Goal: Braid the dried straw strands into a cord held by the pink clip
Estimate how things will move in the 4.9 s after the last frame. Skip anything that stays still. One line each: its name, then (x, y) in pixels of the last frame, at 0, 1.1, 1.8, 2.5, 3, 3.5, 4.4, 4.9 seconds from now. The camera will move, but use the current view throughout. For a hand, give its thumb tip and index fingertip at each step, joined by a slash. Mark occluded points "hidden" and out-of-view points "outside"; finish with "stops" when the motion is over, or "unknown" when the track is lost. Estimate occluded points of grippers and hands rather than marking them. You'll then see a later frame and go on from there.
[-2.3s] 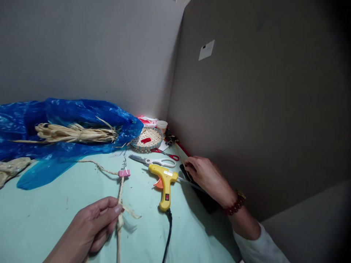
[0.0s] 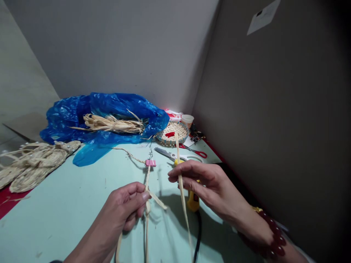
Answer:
single dried straw strand: (182, 190) (167, 196) (168, 219) (159, 204) (156, 200) hidden hidden hidden
left hand: (153, 190)/(147, 198) (152, 188)/(148, 198) (153, 190)/(149, 196) (153, 189)/(149, 197) (153, 189)/(151, 198) (153, 191)/(151, 197) (153, 188)/(148, 205) (152, 190)/(146, 209)
right hand: (182, 178)/(173, 179) (170, 201)/(176, 223) (176, 228)/(191, 247) (167, 206)/(174, 221) (165, 199)/(160, 209) (160, 204)/(165, 218) (161, 197)/(158, 208) (157, 200)/(153, 205)

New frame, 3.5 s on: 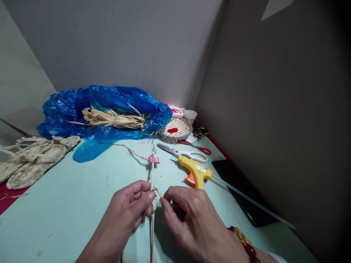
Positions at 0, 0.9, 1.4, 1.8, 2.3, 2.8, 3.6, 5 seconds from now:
braided straw cord: (152, 179) (153, 180) (153, 179) (154, 181) (154, 180) (157, 180) (159, 182) (152, 181)
left hand: (159, 189)/(155, 195) (158, 186)/(153, 203) (157, 188)/(152, 207) (159, 188)/(153, 206) (159, 187)/(157, 204) (160, 189)/(159, 201) (163, 192)/(163, 202) (155, 190)/(151, 184)
right hand: (165, 202)/(172, 217) (167, 196)/(164, 206) (163, 199)/(158, 203) (168, 201)/(169, 208) (164, 195)/(165, 205) (167, 194)/(169, 205) (163, 218)/(156, 213) (156, 194)/(151, 210)

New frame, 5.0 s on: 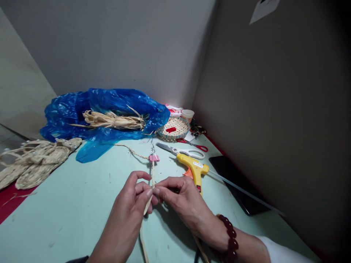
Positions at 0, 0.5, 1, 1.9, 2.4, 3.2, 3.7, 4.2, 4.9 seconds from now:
left hand: (155, 184)/(151, 180) (150, 193)/(149, 209) (153, 216)/(163, 206) (157, 194)/(154, 212) (163, 192)/(152, 209) (164, 196)/(162, 211) (159, 198)/(156, 215) unknown
right hand: (156, 188)/(152, 202) (157, 189)/(152, 193) (155, 189)/(151, 201) (164, 198)/(163, 205) (166, 214)/(163, 221) (156, 198)/(154, 203) (160, 195)/(156, 208) (160, 196)/(157, 205) (156, 200)/(154, 207)

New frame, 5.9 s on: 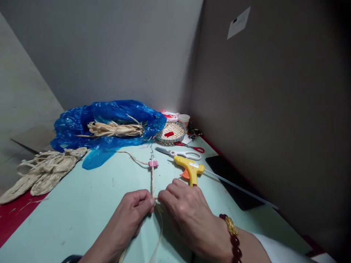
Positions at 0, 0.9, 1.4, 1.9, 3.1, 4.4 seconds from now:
left hand: (158, 196)/(150, 212) (157, 198)/(153, 213) (152, 206)/(148, 224) (155, 212)/(151, 235) (156, 206)/(155, 209) (159, 201)/(150, 215)
right hand: (167, 205)/(165, 212) (154, 199)/(151, 206) (156, 200)/(158, 206) (159, 204)/(154, 212) (159, 204)/(156, 207) (162, 217)/(158, 225)

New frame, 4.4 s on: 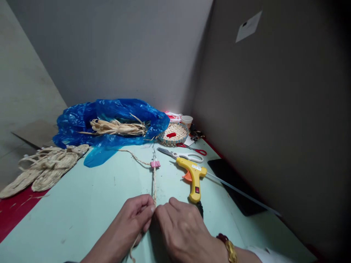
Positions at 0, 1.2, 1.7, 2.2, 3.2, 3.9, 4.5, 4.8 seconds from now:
left hand: (161, 202)/(152, 216) (161, 210)/(153, 220) (159, 215)/(151, 226) (154, 225)/(160, 230) (163, 208)/(155, 212) (160, 207)/(150, 216) (164, 210)/(154, 221) (165, 213)/(153, 220)
right hand: (164, 218)/(160, 227) (160, 204)/(152, 211) (158, 203)/(155, 212) (156, 205)/(153, 213) (158, 205)/(154, 209) (165, 208)/(163, 214) (165, 216)/(162, 231) (163, 221)/(162, 235)

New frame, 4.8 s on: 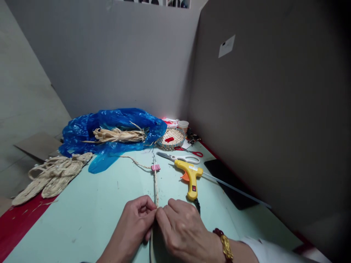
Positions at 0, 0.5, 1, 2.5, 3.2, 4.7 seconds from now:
braided straw cord: (156, 191) (156, 193) (150, 192) (126, 175) (121, 171) (140, 162)
pink binder clip: (156, 167) (156, 167) (156, 167) (148, 164) (143, 162) (149, 160)
left hand: (165, 210)/(154, 217) (164, 207)/(156, 215) (158, 203)/(152, 215) (111, 184)/(112, 187) (106, 174)/(104, 179) (144, 162)/(142, 166)
right hand: (163, 216)/(163, 230) (162, 224)/(162, 237) (150, 228)/(148, 225) (146, 159)/(148, 161) (142, 155)/(143, 158) (148, 159)/(159, 153)

